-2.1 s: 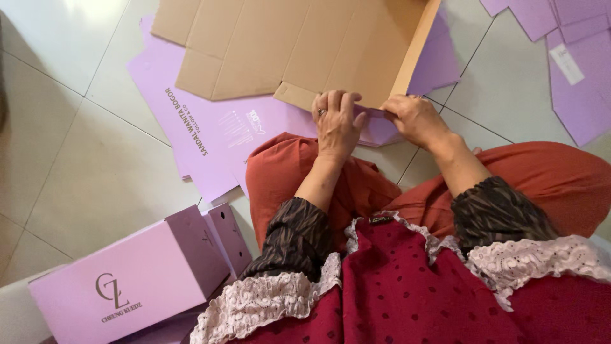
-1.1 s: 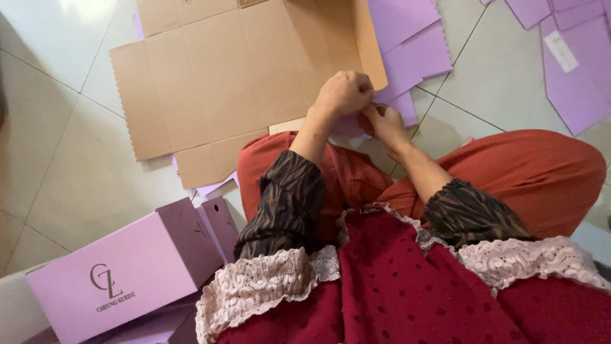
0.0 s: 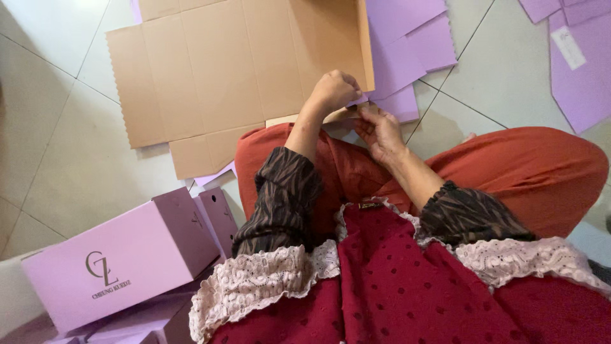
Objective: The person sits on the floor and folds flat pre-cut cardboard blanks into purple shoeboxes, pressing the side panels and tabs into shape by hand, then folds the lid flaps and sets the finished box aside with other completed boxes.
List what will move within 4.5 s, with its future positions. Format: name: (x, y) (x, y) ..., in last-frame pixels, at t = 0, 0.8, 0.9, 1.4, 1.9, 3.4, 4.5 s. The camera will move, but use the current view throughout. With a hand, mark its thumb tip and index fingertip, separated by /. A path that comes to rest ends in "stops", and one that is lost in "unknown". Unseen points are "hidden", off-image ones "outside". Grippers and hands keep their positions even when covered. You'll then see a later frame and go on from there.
purple and brown cardboard shoebox blank: (250, 65) (252, 70) (251, 69) (251, 63) (257, 64) (355, 35) (380, 35)
left hand: (358, 93)/(357, 92) (361, 91)/(361, 91) (361, 93)/(362, 93) (359, 92)/(364, 91) (361, 95)/(368, 94) (397, 169)/(403, 164) (402, 174)/(416, 170)
right hand: (365, 111)/(364, 106) (364, 114)/(366, 108) (364, 113)/(365, 110) (366, 105)/(364, 110) (371, 105)/(368, 108) (397, 160)/(393, 159) (401, 164)/(401, 164)

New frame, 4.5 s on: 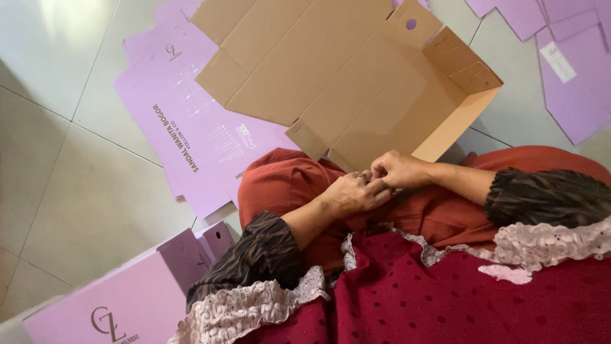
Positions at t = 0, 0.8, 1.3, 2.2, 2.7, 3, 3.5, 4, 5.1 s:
purple and brown cardboard shoebox blank: (348, 72) (363, 61) (398, 52) (393, 49) (392, 43) (389, 44) (380, 36) (346, 29) (344, 27)
left hand: (378, 195)/(390, 190) (375, 182)/(384, 174) (359, 134)/(348, 152) (357, 141)/(350, 151) (352, 138)/(345, 145) (357, 140)/(343, 147) (335, 129)/(326, 121) (302, 121)/(302, 115) (280, 50)/(301, 62)
right hand: (379, 183)/(379, 183) (373, 167)/(373, 167) (358, 143)/(357, 142) (357, 143)/(356, 140) (352, 139)/(351, 136) (354, 140)/(350, 136) (460, 59)/(468, 47) (427, 75)/(428, 67) (398, 35)/(407, 47)

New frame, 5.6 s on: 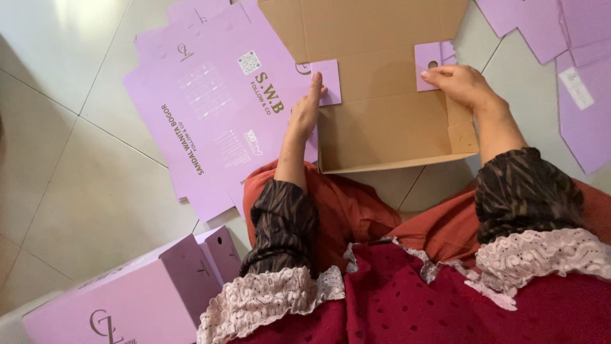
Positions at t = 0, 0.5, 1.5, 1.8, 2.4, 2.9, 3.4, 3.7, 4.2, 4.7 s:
purple and brown cardboard shoebox blank: (374, 57) (381, 57) (358, 158) (375, 161) (402, 162) (400, 173) (412, 216) (410, 253) (397, 204) (409, 226)
left hand: (314, 78)/(323, 89) (297, 96)/(319, 96) (268, 224)/(288, 208) (282, 243)/(297, 220) (204, 199)/(238, 180) (193, 184)/(182, 135) (239, 213)/(196, 203) (238, 284)/(112, 278) unknown
right hand: (427, 76)/(432, 76) (461, 104)/(470, 89) outside/(532, 169) outside/(582, 76) (596, 157)/outside (605, 134)/outside (590, 154)/outside outside outside outside

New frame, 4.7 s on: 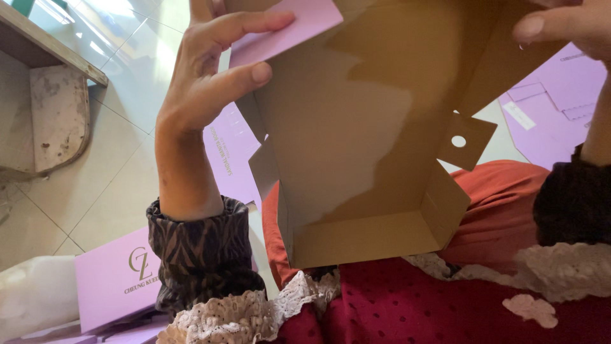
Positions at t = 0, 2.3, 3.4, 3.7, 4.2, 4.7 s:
purple and brown cardboard shoebox blank: (363, 105) (361, 135) (355, 98) (357, 69) (392, 58) (355, 55)
left hand: (263, 80)/(278, 21) (302, 68)/(295, 63) (290, 131)/(288, 111) (331, 124)/(307, 109) (297, 108)/(295, 92) (313, 75)/(304, 79)
right hand: (512, 52)/(509, 24) (427, 78)/(435, 76) (409, 95)/(416, 79) (342, 164)/(341, 125) (410, 98)/(405, 79) (460, 95)/(448, 75)

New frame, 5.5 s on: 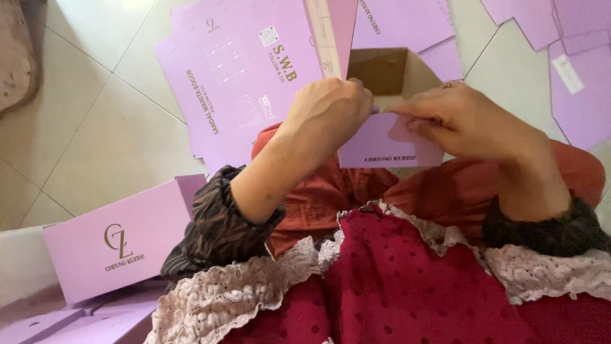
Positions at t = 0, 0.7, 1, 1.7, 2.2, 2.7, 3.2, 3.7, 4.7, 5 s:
purple and brown cardboard shoebox blank: (377, 81) (376, 101) (376, 107) (378, 107) (376, 101) (375, 95) (377, 102) (368, 103) (301, 103) (299, 97)
left hand: (363, 106)/(355, 106) (333, 145)/(332, 148) (333, 160)/(335, 159) (335, 166)/(340, 154) (329, 153)/(329, 146) (323, 133)/(316, 119) (333, 106)/(298, 71) (320, 101)/(301, 71) (361, 138)/(361, 138) (367, 133)/(364, 135)
right hand: (409, 129)/(385, 110) (352, 152)/(349, 149) (351, 141)/(343, 140) (349, 139)/(342, 127) (342, 135)/(344, 128) (354, 142)/(343, 120) (365, 155)/(350, 141) (363, 153)/(347, 143) (397, 120)/(419, 120) (406, 123)/(412, 120)

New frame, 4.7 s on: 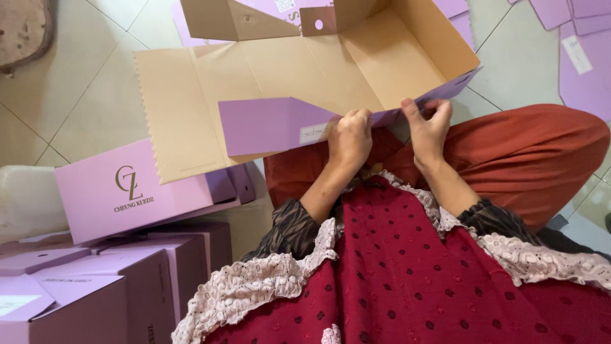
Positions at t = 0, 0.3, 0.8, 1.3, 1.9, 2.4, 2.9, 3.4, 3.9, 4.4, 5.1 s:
purple and brown cardboard shoebox blank: (310, 81) (308, 75) (291, 59) (293, 57) (293, 51) (281, 51) (287, 61) (286, 29) (378, 26) (396, 77) (431, 78)
left hand: (369, 118)/(369, 119) (374, 114)/(371, 116) (367, 99)/(368, 97) (370, 109)/(367, 109) (359, 94)/(359, 96) (364, 91)/(364, 94) (364, 89)/(364, 86) (362, 102)/(365, 92) (363, 126)/(378, 114) (365, 164)/(385, 154) (356, 153)/(369, 143)
right hand: (406, 102)/(427, 104) (413, 108)/(419, 106) (388, 123)/(388, 118) (384, 122)/(384, 119) (380, 107)/(383, 110) (375, 101)/(380, 109) (372, 99)/(375, 105) (369, 112)/(366, 109) (375, 112)/(367, 115) (367, 149)/(364, 152) (363, 147)/(355, 133)

